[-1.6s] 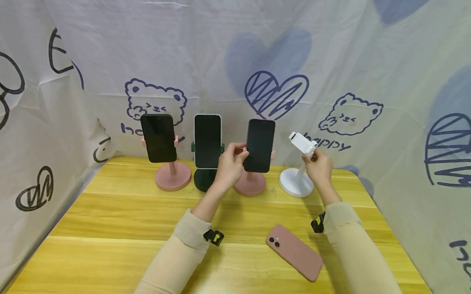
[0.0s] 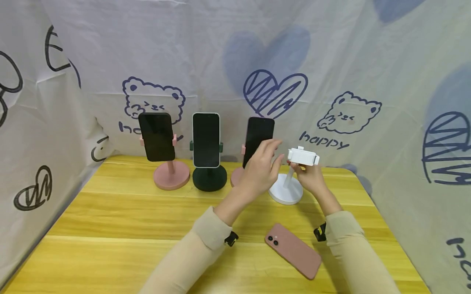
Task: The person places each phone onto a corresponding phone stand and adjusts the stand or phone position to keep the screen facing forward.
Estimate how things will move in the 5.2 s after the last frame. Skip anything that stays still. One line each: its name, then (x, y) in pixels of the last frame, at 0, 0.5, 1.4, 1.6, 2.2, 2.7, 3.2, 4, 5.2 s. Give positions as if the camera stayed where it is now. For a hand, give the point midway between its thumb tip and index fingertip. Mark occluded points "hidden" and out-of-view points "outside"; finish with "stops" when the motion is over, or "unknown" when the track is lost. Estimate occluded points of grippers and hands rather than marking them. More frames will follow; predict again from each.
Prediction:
phone in pink case: (293, 252) (293, 252) (293, 252) (293, 252) (293, 252) (292, 252) (289, 245) (279, 205) (262, 189)
left hand: (279, 149) (288, 151) (288, 153) (289, 153) (288, 154) (288, 154) (288, 154) (269, 160) (250, 180)
right hand: (286, 160) (287, 160) (288, 167) (288, 177) (277, 226) (277, 238) (276, 229) (272, 201) (255, 185)

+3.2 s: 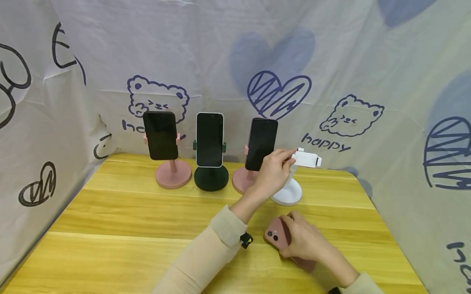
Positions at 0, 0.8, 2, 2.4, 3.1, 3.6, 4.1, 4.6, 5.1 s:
phone in pink case: (291, 245) (281, 206) (265, 189) (263, 185) (265, 182) (270, 178) (271, 176) (275, 174) (282, 170)
left hand: (291, 155) (272, 161) (253, 180) (250, 171) (245, 169) (250, 172) (256, 185) (256, 184) (262, 179)
right hand: (277, 230) (274, 201) (257, 185) (262, 188) (268, 185) (269, 184) (269, 178) (275, 173) (282, 169)

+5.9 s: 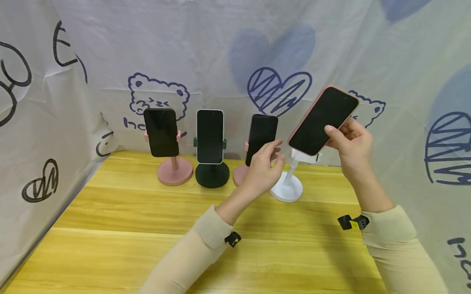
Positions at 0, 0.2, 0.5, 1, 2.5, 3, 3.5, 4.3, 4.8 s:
white phone stand: (291, 172) (291, 172) (294, 171) (293, 170) (287, 166) (284, 165) (282, 165) stops
phone in pink case: (324, 121) (326, 118) (324, 121) (320, 127) (320, 131) (316, 133) (314, 134) stops
left hand: (280, 148) (287, 149) (291, 148) (291, 150) (288, 153) stops
right hand: (321, 124) (323, 121) (321, 123) (318, 129) (312, 139) (317, 145) (312, 142) (313, 132) (314, 137)

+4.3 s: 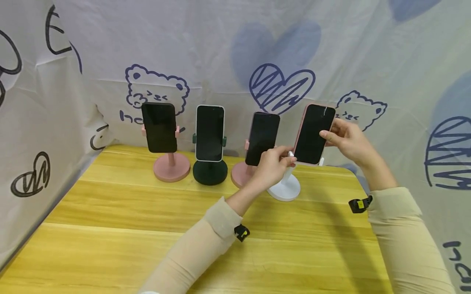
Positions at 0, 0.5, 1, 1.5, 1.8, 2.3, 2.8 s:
phone in pink case: (314, 135) (313, 136) (313, 138) (313, 139) (313, 140) (311, 143) (308, 151)
right hand: (314, 132) (315, 137) (313, 137) (313, 137) (312, 138) (311, 142) (308, 149)

